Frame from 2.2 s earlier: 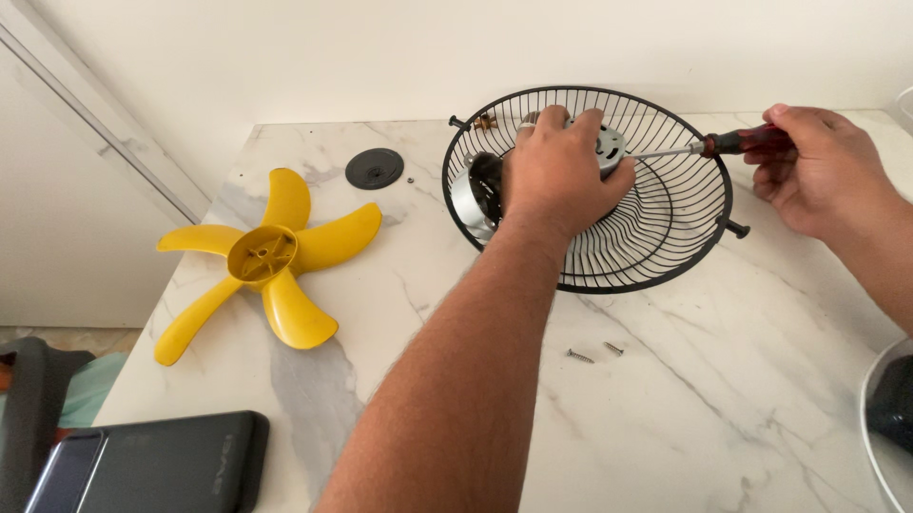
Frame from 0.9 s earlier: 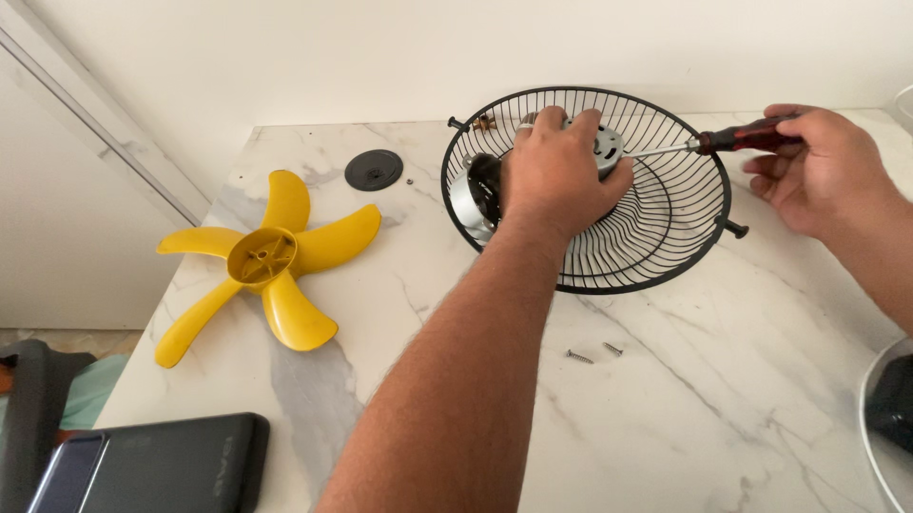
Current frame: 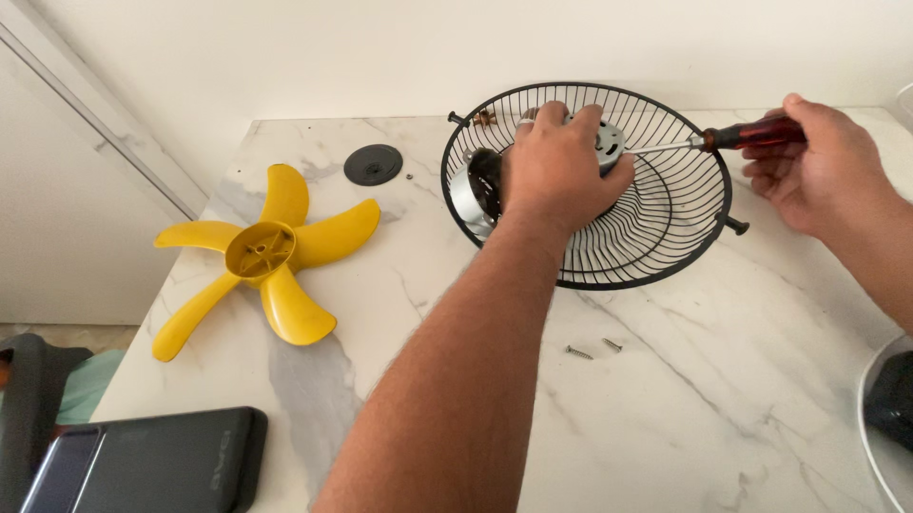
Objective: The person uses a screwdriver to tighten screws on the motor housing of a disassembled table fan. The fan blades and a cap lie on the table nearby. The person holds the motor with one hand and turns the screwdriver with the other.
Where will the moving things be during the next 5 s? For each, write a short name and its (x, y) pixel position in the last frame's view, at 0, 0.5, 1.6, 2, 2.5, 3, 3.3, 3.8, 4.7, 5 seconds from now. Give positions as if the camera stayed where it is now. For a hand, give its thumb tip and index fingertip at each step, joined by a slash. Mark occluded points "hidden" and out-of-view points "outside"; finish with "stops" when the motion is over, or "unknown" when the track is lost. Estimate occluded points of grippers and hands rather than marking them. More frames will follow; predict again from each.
right hand: (796, 101)/(766, 122) (799, 100)/(768, 123) (799, 120)/(776, 112) (799, 116)/(772, 118) (802, 117)/(773, 112) (797, 116)/(769, 119) (796, 109)/(773, 119) (793, 107)/(772, 117) (795, 106)/(771, 119) (798, 109)/(774, 105)

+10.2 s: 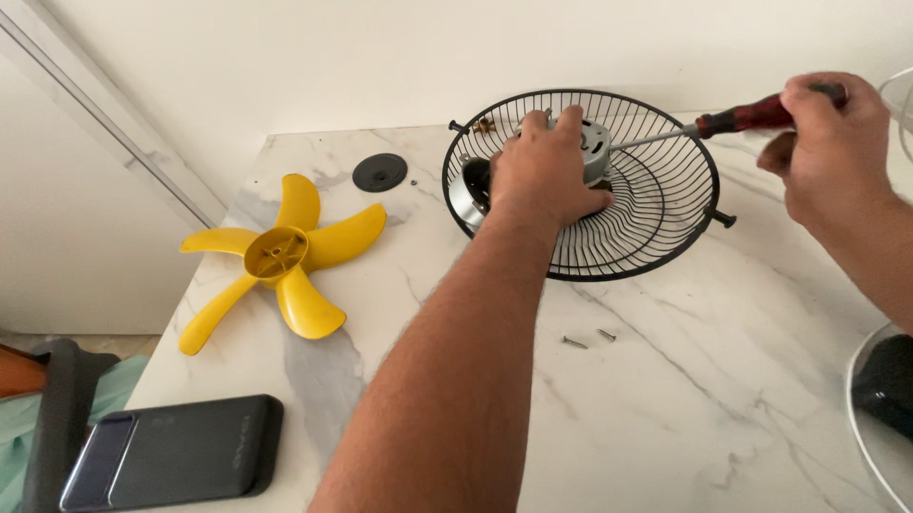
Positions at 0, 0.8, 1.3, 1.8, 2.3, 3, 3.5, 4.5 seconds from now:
screwdriver with red and black handle: (719, 123) (718, 120) (720, 122) (721, 124) (727, 148) (724, 140) (743, 126) (744, 128)
left hand: (607, 209)/(571, 120) (613, 209)/(567, 122) (620, 208)/(570, 128) (608, 204)/(572, 123) (629, 197)/(570, 119) stops
right hand: (796, 91)/(799, 85) (794, 114)/(813, 80) (795, 114)/(816, 83) (800, 116)/(813, 86) (809, 126)/(818, 90) (805, 116)/(813, 84) (830, 115)/(844, 82) (834, 112)/(848, 79)

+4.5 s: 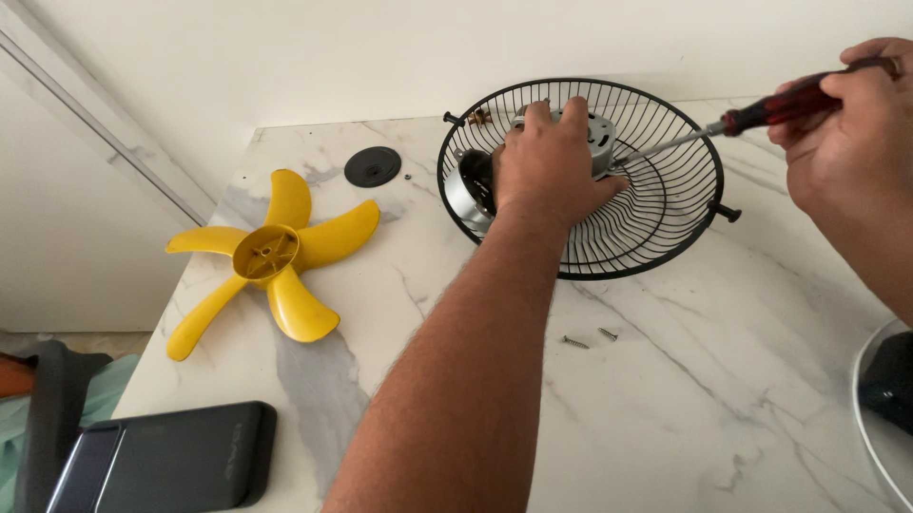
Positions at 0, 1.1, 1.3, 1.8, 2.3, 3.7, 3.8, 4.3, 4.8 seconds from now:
screwdriver with red and black handle: (746, 118) (746, 114) (750, 117) (762, 124) (734, 138) (728, 128) stops
left hand: (628, 194)/(572, 110) (635, 184)/(575, 110) (635, 186)/(573, 111) (633, 182)/(576, 112) (624, 165)/(571, 114) (616, 163)/(570, 116) (624, 166)/(568, 111) (633, 173)/(569, 108) (631, 173)/(569, 109)
right hand: (838, 101)/(853, 67) (839, 100)/(850, 70) (837, 97)/(846, 68) (840, 100)/(842, 77) (790, 111)/(801, 93) (817, 104)/(819, 76) stops

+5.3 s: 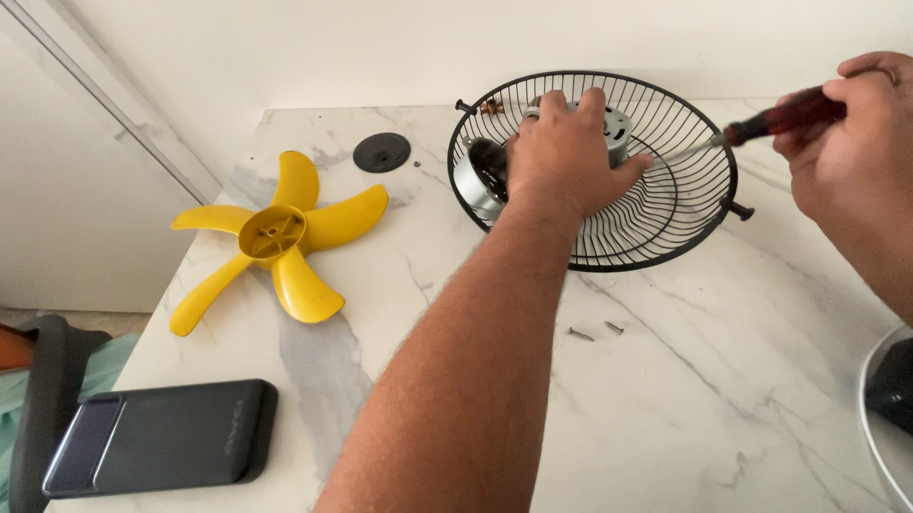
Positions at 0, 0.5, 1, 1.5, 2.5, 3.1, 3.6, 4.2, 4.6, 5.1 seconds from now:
screwdriver with red and black handle: (747, 128) (745, 123) (746, 122) (764, 129) (739, 119) (743, 118) (727, 124) (727, 115) stops
left hand: (648, 167)/(587, 100) (647, 167)/(586, 101) (650, 166)/(587, 102) (650, 167)/(587, 103) (645, 174)/(587, 108) (648, 172)/(590, 106) (649, 185)/(590, 106) (640, 189)/(589, 106) stops
right hand: (839, 103)/(835, 81) (804, 108)/(815, 100) (841, 100)/(850, 72) (868, 94)/(860, 89) (827, 91)/(831, 76) (839, 87)/(811, 108) (809, 86)/(786, 103) (788, 84)/(779, 90) stops

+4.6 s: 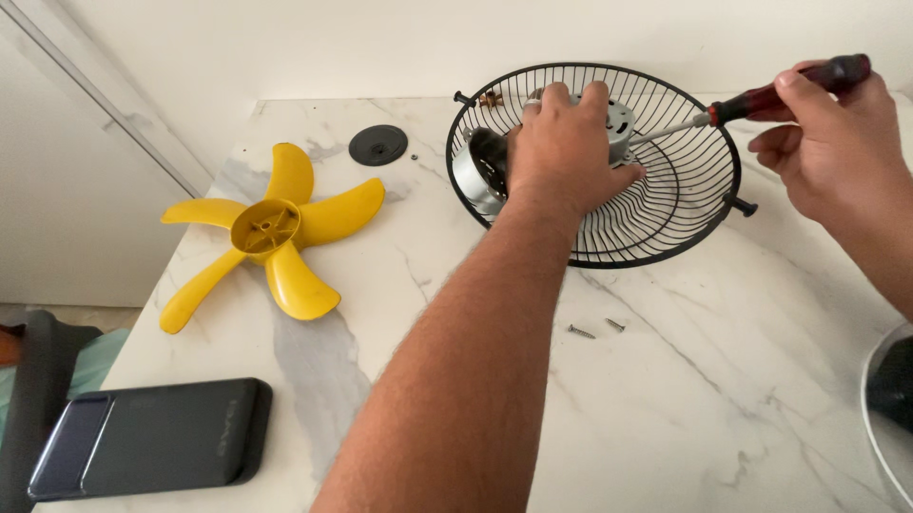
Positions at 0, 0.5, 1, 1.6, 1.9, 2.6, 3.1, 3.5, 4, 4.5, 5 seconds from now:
screwdriver with red and black handle: (732, 108) (730, 110) (727, 107) (727, 116) (727, 115) (725, 116) (726, 113) (727, 115) (742, 124) (719, 122) (730, 113)
right hand: (790, 82)/(793, 80) (797, 82)/(788, 83) (796, 93)/(798, 71) (805, 75)/(782, 94) (788, 82)/(772, 99) (796, 73)/(774, 97) (798, 91)/(795, 77) (793, 80)/(786, 82) (814, 71)/(811, 77) (792, 68)/(791, 71) (800, 99)/(822, 63)

